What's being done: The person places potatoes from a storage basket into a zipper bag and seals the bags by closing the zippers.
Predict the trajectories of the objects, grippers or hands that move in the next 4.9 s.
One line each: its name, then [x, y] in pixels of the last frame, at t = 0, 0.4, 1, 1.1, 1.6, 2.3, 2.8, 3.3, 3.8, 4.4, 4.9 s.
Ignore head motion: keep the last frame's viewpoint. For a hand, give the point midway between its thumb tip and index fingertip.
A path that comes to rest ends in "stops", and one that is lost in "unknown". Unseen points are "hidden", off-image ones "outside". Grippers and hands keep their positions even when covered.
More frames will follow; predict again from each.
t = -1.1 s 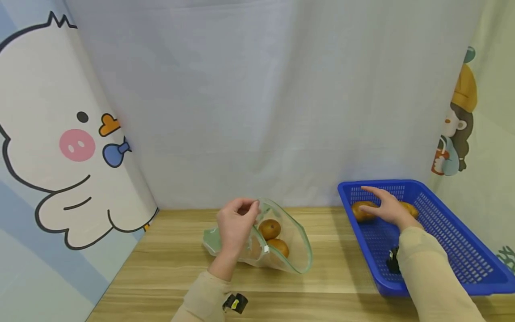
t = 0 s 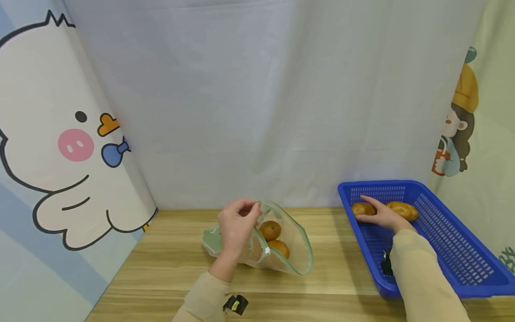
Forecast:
brown potato: [364, 211] [363, 215] [362, 207] [362, 205] [341, 202] [292, 232] [278, 228] [272, 227] hidden hidden hidden
right hand: [350, 204] [349, 211] [349, 199] [348, 197] [331, 198] [282, 230] [269, 229] [266, 227] [269, 225] [296, 206] [339, 179]

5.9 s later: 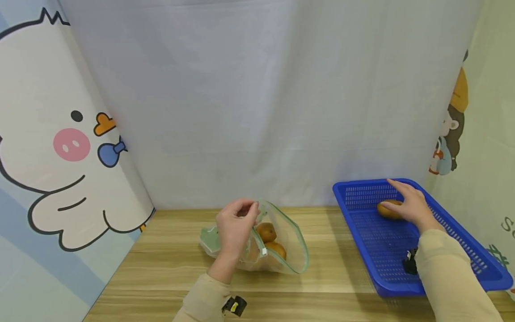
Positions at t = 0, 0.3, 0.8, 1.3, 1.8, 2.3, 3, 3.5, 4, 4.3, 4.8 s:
oblong brown potato: [393, 210] [393, 210] [391, 209] [388, 211] [374, 215] [364, 215] [358, 209] [342, 199] [310, 216] [293, 228] [275, 235]
right hand: [374, 189] [377, 197] [378, 206] [376, 210] [364, 213] [350, 210] [348, 200] [334, 190] [304, 209] [286, 225] [268, 231]

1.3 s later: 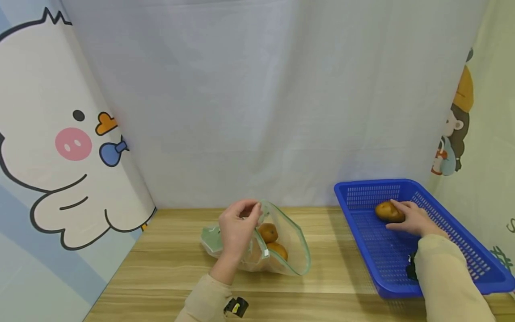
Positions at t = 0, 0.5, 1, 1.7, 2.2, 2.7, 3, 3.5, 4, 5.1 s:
oblong brown potato: [390, 212] [376, 216] [365, 216] [359, 210] [343, 199] [310, 216] [293, 228] [275, 235] [267, 233] [265, 232]
right hand: [378, 210] [366, 214] [351, 210] [349, 200] [336, 191] [305, 209] [287, 225] [269, 232] [271, 230] [259, 247]

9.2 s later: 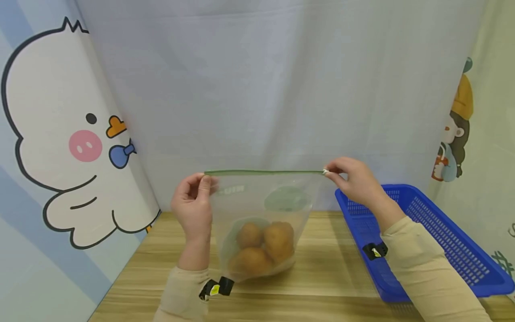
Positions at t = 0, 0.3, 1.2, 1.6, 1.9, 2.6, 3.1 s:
clear zipper bag with green seal: [260, 222] [265, 218] [269, 216] [274, 191] [278, 213] [277, 259] hidden
left hand: [210, 175] [209, 173] [214, 162] [219, 161] [220, 183] [221, 190] unknown
right hand: [318, 174] [323, 170] [316, 164] [322, 161] [331, 188] [323, 188] unknown

